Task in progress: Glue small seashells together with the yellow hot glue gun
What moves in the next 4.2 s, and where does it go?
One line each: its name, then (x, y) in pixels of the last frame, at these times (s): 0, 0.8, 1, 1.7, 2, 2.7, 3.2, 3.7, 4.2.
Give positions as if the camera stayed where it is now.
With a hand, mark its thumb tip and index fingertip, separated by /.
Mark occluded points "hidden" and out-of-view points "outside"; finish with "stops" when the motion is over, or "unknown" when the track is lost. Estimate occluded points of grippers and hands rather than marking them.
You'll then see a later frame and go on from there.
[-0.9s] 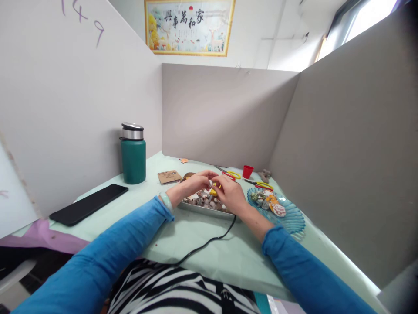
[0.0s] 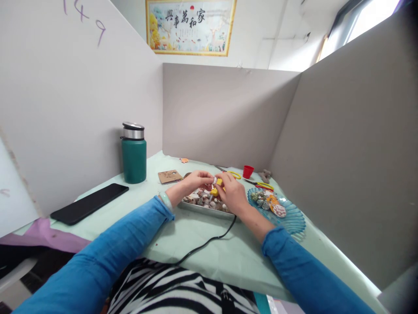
small glued seashell cluster: (215, 181) (216, 183) (217, 183) (216, 183) (217, 185) (263, 195) stops
right hand: (218, 185)/(216, 178) (217, 185)/(217, 180) (216, 186)/(215, 180) (216, 186)/(216, 183) (215, 187)/(216, 185) (264, 196)/(267, 194) (267, 193)/(269, 194) (266, 193)/(267, 193) (266, 196)/(266, 196)

